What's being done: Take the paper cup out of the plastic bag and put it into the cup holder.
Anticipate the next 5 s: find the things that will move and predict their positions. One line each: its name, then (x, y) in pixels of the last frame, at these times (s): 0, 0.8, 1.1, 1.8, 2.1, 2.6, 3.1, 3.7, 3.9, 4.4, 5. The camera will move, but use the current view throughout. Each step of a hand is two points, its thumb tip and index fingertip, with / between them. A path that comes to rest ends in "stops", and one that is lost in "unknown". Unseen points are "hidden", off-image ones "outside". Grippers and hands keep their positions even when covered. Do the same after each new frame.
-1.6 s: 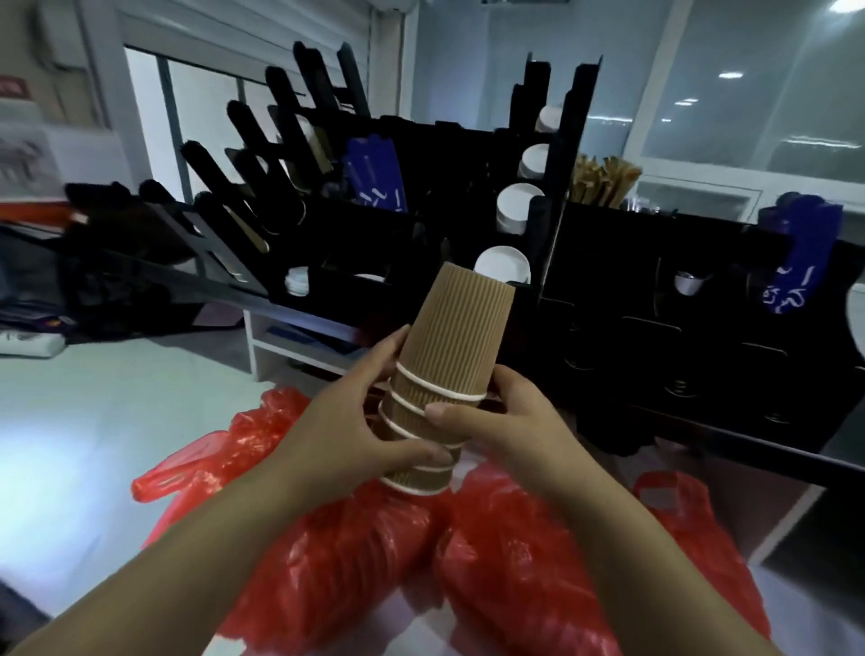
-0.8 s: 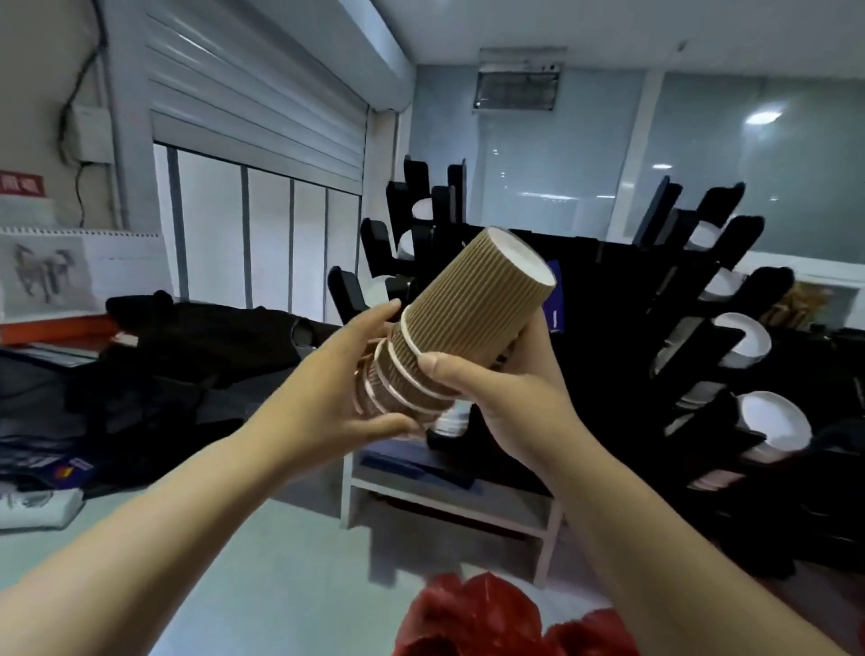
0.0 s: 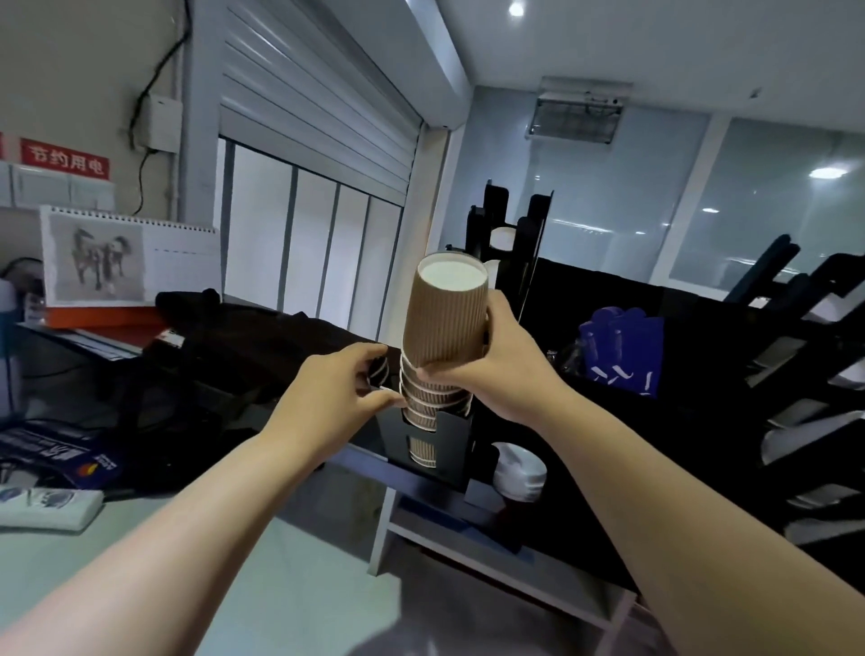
stack of brown ribbed paper cups: (443, 338) (434, 373) (437, 369) (419, 368) stops
left hand: (408, 397)/(388, 335) (408, 394)/(390, 332) (409, 393)/(389, 330) (527, 619)/(509, 586) outside outside outside outside outside outside outside
right hand: (417, 369)/(453, 293) (422, 360)/(437, 305) (427, 354)/(454, 292) (570, 604)/(577, 587) outside outside outside outside outside outside outside

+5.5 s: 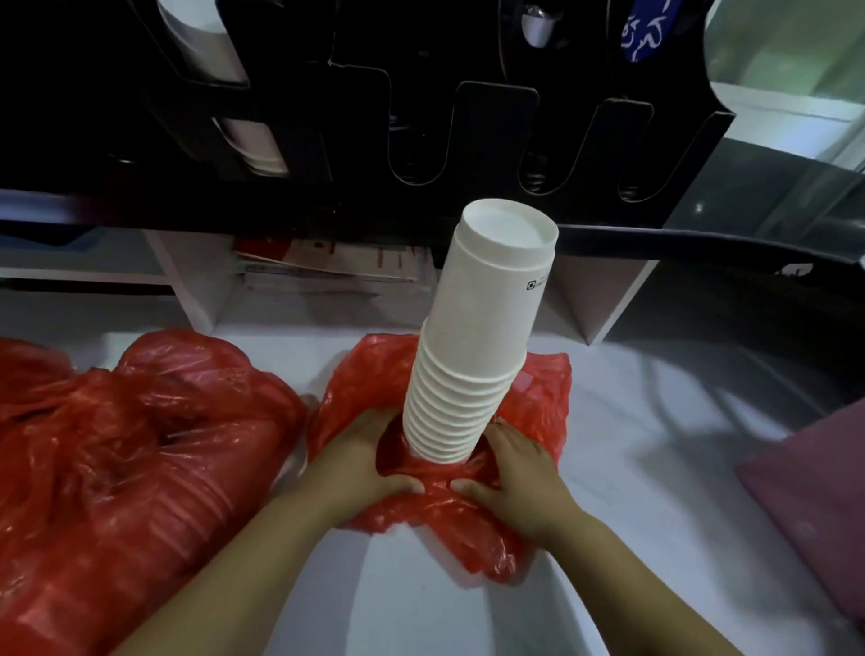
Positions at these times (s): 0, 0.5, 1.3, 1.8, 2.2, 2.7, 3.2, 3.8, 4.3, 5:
stack of white paper cups: (480, 311) (482, 309) (514, 242) (519, 122) outside outside outside outside outside outside
stack of white paper cups: (453, 402) (453, 402) (463, 376) (461, 338) (461, 338) (461, 338) (461, 338) (461, 338) (461, 338) (474, 338)
left hand: (430, 489)/(411, 398) (458, 428)/(433, 327) (479, 417)/(448, 337) (461, 275)/(415, 63) outside outside outside outside (264, 214)/(240, 179) (447, 424)/(454, 351)
right hand: (449, 485)/(468, 417) (457, 382)/(511, 283) (465, 316)/(543, 238) (506, 225)/(516, 122) unknown

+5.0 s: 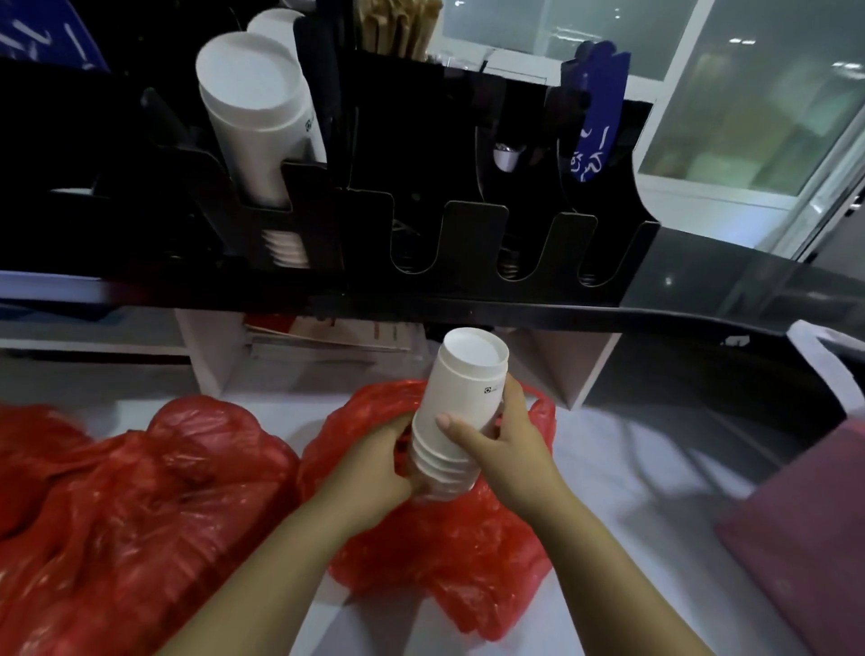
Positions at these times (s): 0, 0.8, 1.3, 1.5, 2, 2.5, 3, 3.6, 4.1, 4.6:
stack of white paper cups: (462, 402) (482, 382) (526, 283) (526, 191) outside outside outside outside outside outside
stack of white paper cups: (443, 476) (451, 470) (454, 424) stops
left hand: (440, 483)/(445, 413) (453, 490)/(433, 414) (479, 392)/(446, 273) (487, 316)/(446, 166) outside outside outside outside outside (421, 334)/(413, 328)
right hand: (436, 421)/(477, 364) (469, 401)/(498, 345) (505, 323)/(541, 246) (527, 228)/(542, 155) outside outside outside outside outside (462, 345)/(473, 319)

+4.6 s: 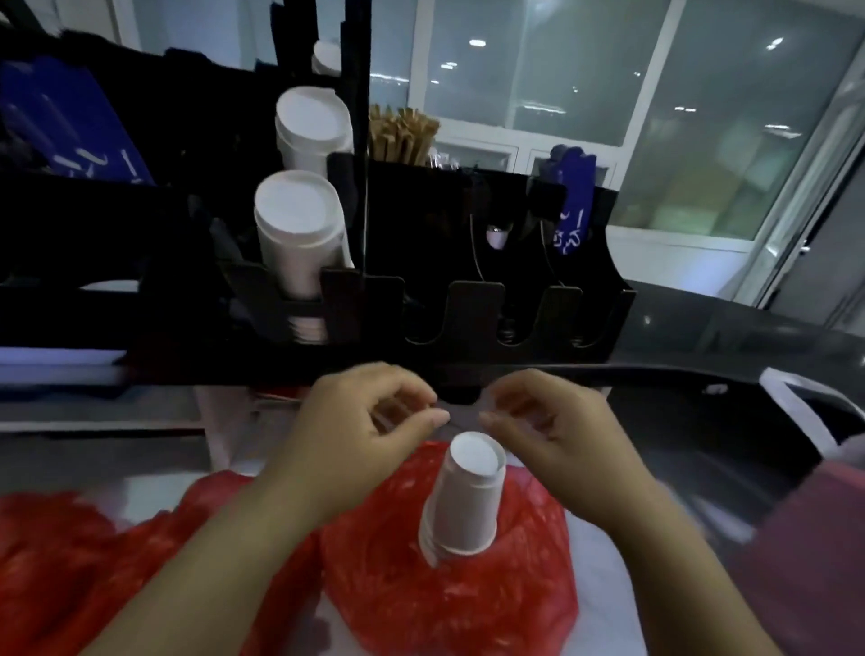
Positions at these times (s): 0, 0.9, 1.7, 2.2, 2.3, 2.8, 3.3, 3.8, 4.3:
stack of white paper cups: (465, 494) (501, 433) (512, 425) (531, 446) (539, 448) (553, 490) (537, 460) (485, 147) outside
stack of white paper cups: (441, 552) (458, 494) (446, 496) (457, 548) (454, 543) (407, 601) stops
red plastic bag with open handles: (453, 568) (450, 557) (478, 607) stops
left hand: (446, 412)/(438, 407) (436, 554)/(419, 484) (473, 508)/(450, 419) (478, 546)/(463, 469) (473, 557)/(458, 465) outside/(385, 569) (423, 591)/(387, 502) (310, 231)/(301, 198) (233, 18)/(222, 2)
right hand: (480, 417)/(486, 392) (488, 434)/(521, 409) (504, 428)/(518, 397) (529, 463)/(531, 411) (533, 465)/(545, 408) (544, 517)/(570, 452) (527, 496)/(555, 406) (469, 183)/(522, 112) outside

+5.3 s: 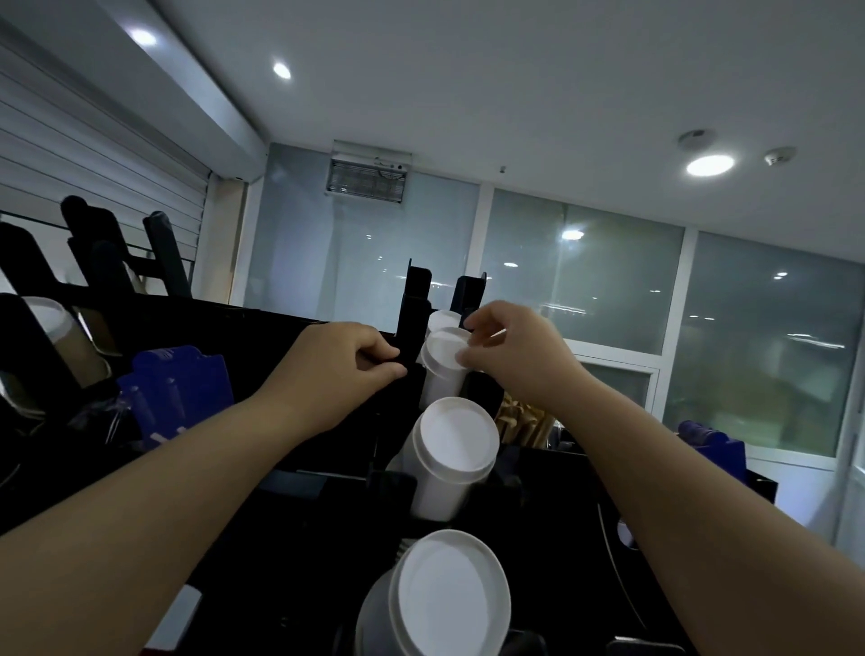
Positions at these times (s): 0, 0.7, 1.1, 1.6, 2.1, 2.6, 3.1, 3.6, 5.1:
stack of white paper cups: outside outside outside outside outside outside (679, 293) (492, 222) (442, 305)
left hand: (404, 366)/(400, 354) (473, 359)/(462, 353) outside outside outside outside (498, 340)/(487, 339) (426, 289)/(422, 267) (412, 308)/(414, 289)
right hand: (455, 348)/(461, 324) (541, 366)/(544, 362) outside unknown

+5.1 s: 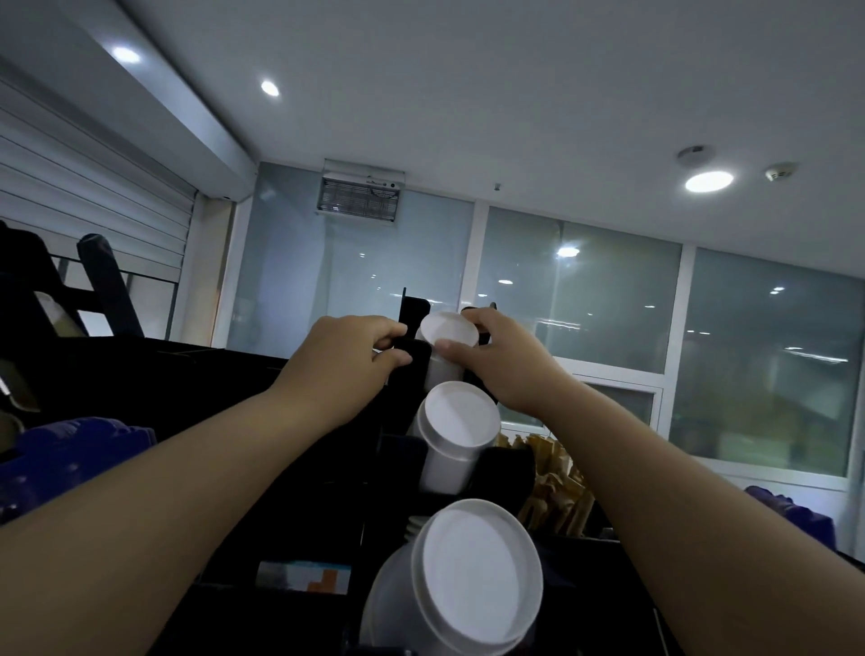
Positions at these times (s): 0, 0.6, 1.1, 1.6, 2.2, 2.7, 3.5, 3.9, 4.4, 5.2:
left hand: (408, 352)/(410, 326) (438, 335)/(435, 312) unknown
right hand: (434, 337)/(453, 314) (502, 286)/(508, 280) unknown

